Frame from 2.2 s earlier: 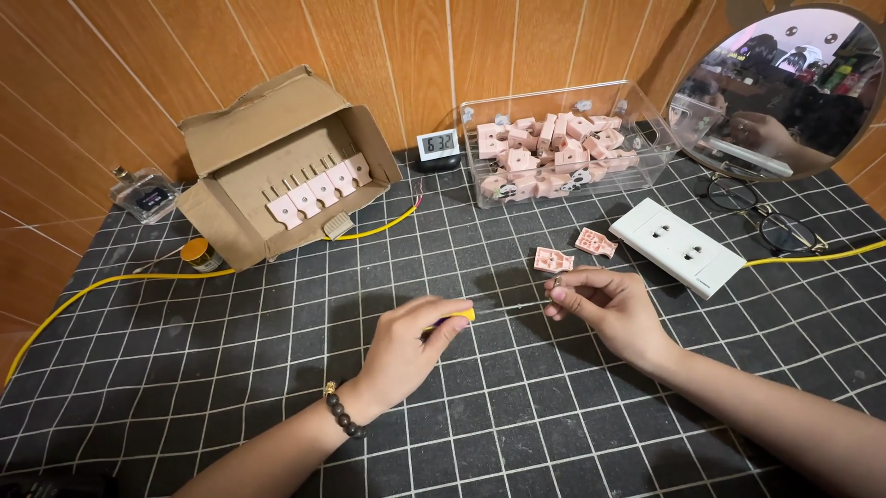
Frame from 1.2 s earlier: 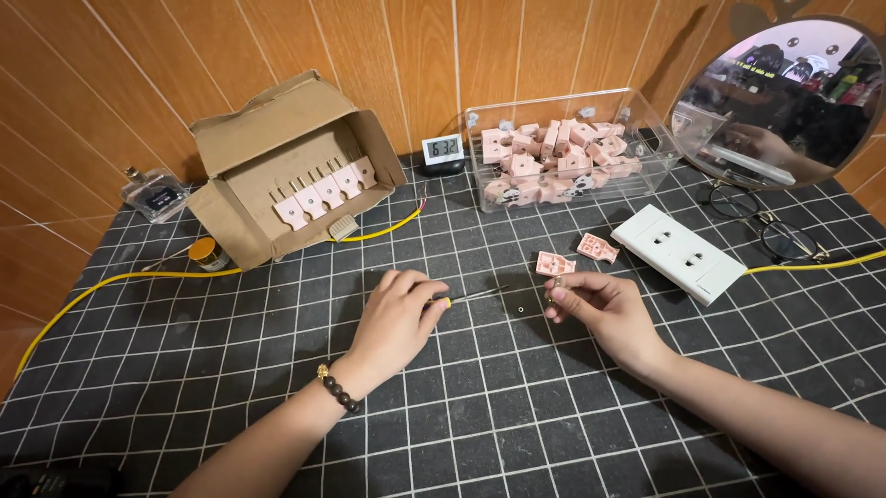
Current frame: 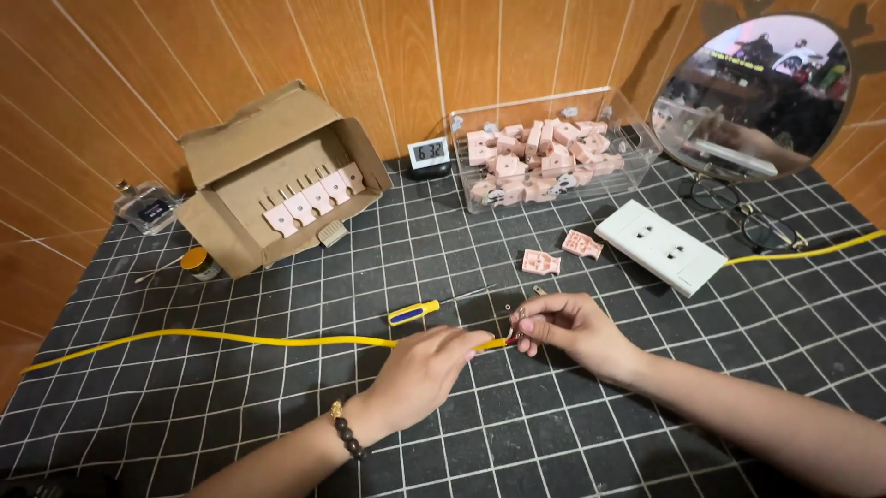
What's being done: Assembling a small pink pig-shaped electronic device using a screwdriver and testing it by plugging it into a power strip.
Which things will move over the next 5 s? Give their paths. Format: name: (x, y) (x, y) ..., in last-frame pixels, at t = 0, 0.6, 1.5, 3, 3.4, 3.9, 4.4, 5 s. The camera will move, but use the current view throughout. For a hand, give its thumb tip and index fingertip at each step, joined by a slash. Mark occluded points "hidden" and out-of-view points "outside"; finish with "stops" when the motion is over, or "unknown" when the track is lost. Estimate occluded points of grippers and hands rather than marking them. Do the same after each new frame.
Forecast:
yellow and blue screwdriver: (431, 306) (431, 306) (431, 306) (442, 327) (449, 332) (454, 329) (448, 328) (453, 335)
left hand: (472, 354)/(489, 336) (464, 361)/(487, 343) (468, 369)/(491, 352) (438, 331)/(449, 325) (452, 350)/(449, 318) (445, 346)/(457, 339) (447, 342)/(448, 317) (454, 344)/(452, 324)
right hand: (523, 329)/(510, 324) (531, 317)/(522, 318) (531, 319)/(523, 317) (529, 304)/(526, 304) (527, 312)/(527, 312) stops

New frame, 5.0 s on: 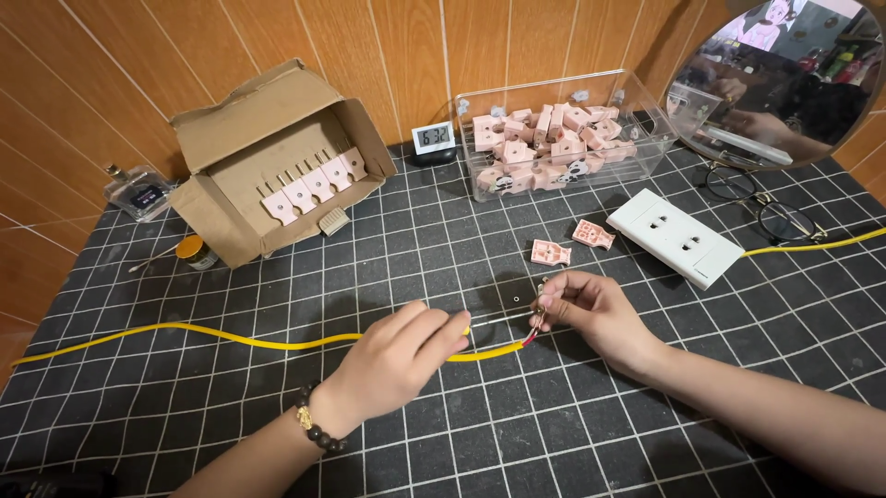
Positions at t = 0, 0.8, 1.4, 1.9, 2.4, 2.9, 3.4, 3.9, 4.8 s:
yellow and blue screwdriver: (464, 329) (413, 288) stops
metal plug pin: (537, 306) (535, 299) (529, 295) (518, 282) (516, 279) (519, 283) (526, 292) (527, 288) (513, 286)
left hand: (464, 338)/(463, 318) (476, 355)/(483, 331) (478, 356)/(486, 335) (464, 338)/(471, 318) (466, 341)/(474, 322) (469, 348)/(479, 330) (474, 354)/(483, 339) (471, 352)/(482, 338) (466, 341)/(475, 328)
right hand: (540, 302)/(537, 304) (545, 296)/(539, 295) (540, 307)/(523, 304) (538, 303)/(530, 315) (546, 290)/(542, 275) (541, 300)/(543, 295) (543, 305)/(536, 298) stops

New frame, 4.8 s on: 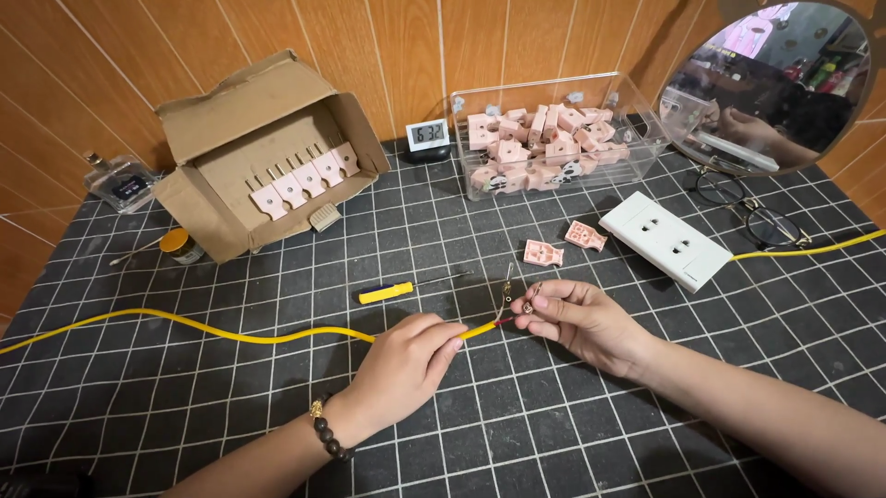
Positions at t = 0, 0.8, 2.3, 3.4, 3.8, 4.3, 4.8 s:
yellow and blue screwdriver: (406, 288) (438, 300) (452, 324) (462, 336) (434, 291) (415, 289) (398, 288)
left hand: (458, 343)/(468, 329) (433, 308)/(441, 277) (449, 335)/(453, 316) (460, 356)/(460, 332) (429, 299)/(439, 290) (418, 309)/(423, 294) (471, 360)/(480, 341)

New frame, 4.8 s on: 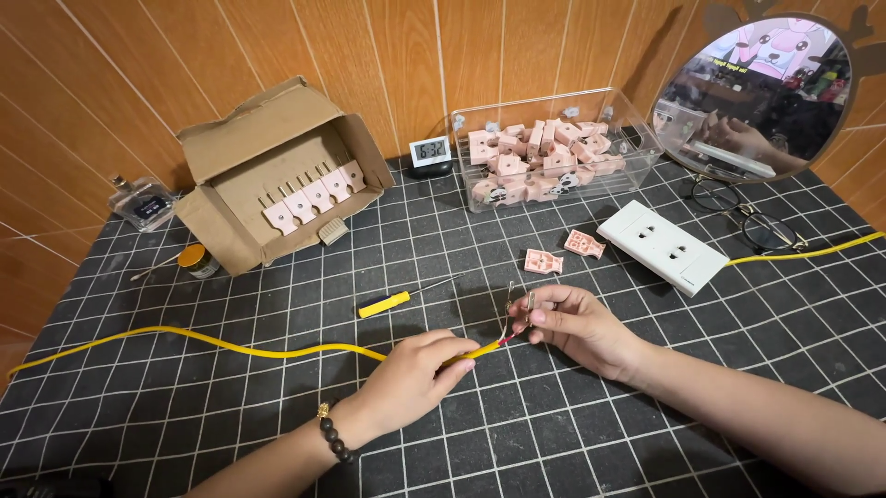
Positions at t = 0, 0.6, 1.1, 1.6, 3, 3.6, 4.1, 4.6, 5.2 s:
yellow cable with stripped ends: (260, 353) (263, 364) (255, 359) (256, 359) (262, 376) (264, 382) (268, 387) (262, 365) (270, 362)
metal plug pin: (509, 296) (509, 303) (478, 270) (485, 275) (518, 304) (517, 308) (516, 310) hidden hidden
metal plug pin: (530, 304) (532, 301) (486, 268) (493, 274) (532, 302) (534, 307) (535, 306) hidden hidden
pink plug shell half: (584, 245) (584, 245) (578, 246) (573, 248) (525, 312) (526, 319) (524, 323) (527, 322) (521, 331)
left hand: (471, 364)/(481, 347) (475, 369)/(485, 357) (465, 349)/(473, 333) (465, 352)/(473, 336) (462, 368)/(490, 345) (465, 375)/(495, 350) (475, 384)/(500, 361) (528, 340)/(528, 324) (531, 306)/(538, 299)
right hand: (532, 317)/(519, 308) (531, 316)/(529, 305) (555, 273)/(544, 246) (576, 272)/(569, 247) (523, 330)/(497, 300) (521, 319)/(497, 308) (525, 315)/(495, 308) (526, 320)/(503, 326) (514, 320)/(494, 335)

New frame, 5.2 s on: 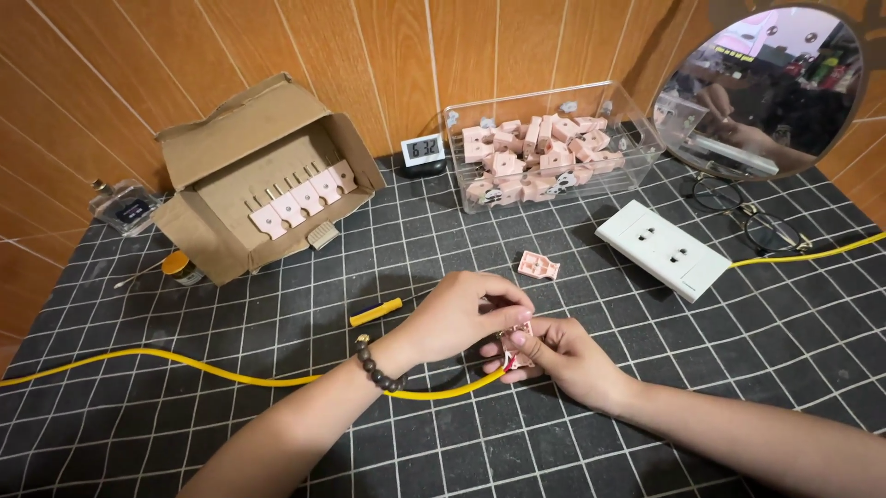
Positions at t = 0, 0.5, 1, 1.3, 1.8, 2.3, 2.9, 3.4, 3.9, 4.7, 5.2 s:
yellow cable with stripped ends: (252, 380) (256, 380) (263, 358) (267, 366) (265, 372) (264, 377) (262, 382) (262, 382) (263, 383) (265, 385) (252, 388)
metal plug pin: hidden hidden hidden (531, 272) (536, 271) (530, 284) (521, 301) (522, 300) (520, 302) (512, 309) (507, 314)
metal plug pin: hidden hidden hidden (555, 272) (554, 271) (544, 280) (533, 292) (532, 292) (531, 301) (526, 307) (523, 310)
pink plug shell half: (516, 343) (518, 342) (539, 290) (546, 283) (544, 288) (538, 304) (527, 323) (526, 323) (523, 328) (520, 339) (518, 334)
pink plug shell half: (539, 266) (539, 266) (539, 266) (539, 266) (539, 266) (539, 266) (539, 266) (539, 266) (539, 266) (546, 266) (471, 310)
left hand: (527, 318)/(533, 309) (525, 313)/(532, 303) (518, 334)/(504, 296) (485, 332)/(517, 297) (494, 347)/(533, 319) (516, 323)/(524, 318) (524, 292)/(527, 283) (521, 292)/(526, 283) (518, 293)/(522, 289) (539, 272)/(540, 266) (461, 313)/(456, 316)
right hand: (509, 330)/(488, 345) (509, 328)/(488, 341) (543, 276)/(518, 283) (554, 271)/(522, 267) (548, 277)/(519, 272) (540, 288)/(518, 299) (527, 295)/(505, 318) (527, 297)/(505, 321) (515, 309)/(503, 337) (499, 338)/(491, 354) (506, 327)/(491, 345)

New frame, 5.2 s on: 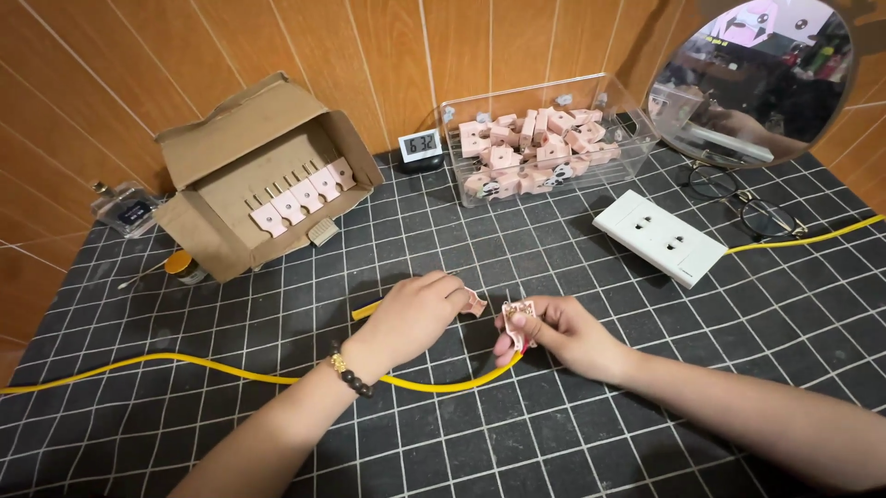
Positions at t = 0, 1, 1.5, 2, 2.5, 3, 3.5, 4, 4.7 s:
yellow cable with stripped ends: (260, 378) (263, 374) (269, 371) (270, 370) (268, 370) (270, 370) (268, 370) (268, 371) (252, 361)
metal plug pin: (508, 303) (520, 283) (523, 278) (523, 279) hidden hidden hidden hidden hidden
metal plug pin: (523, 299) (534, 281) (537, 278) (535, 279) hidden hidden hidden hidden hidden
pink plug shell half: (519, 322) (528, 306) (529, 301) (529, 302) (527, 319) (525, 316) (527, 313) (530, 315) (509, 467)
pink plug shell half: (472, 302) (489, 309) (489, 306) (488, 302) (513, 319) (513, 318) (517, 314) (521, 315) (509, 463)
left hand: (463, 304)/(458, 308) (474, 312)/(483, 311) (478, 339)/(491, 284) (481, 325)/(489, 281) (501, 342)/(512, 304) (499, 336)/(511, 306) (506, 337)/(516, 305) (513, 342)/(523, 313) (487, 344)/(506, 318)
right hand: (507, 316)/(493, 334) (522, 293)/(497, 305) (528, 286)/(505, 302) (524, 289)/(500, 303) (498, 311)/(499, 335) (503, 334)/(497, 329) (513, 334)/(499, 327) (504, 318)/(499, 326) (502, 451)/(475, 439)

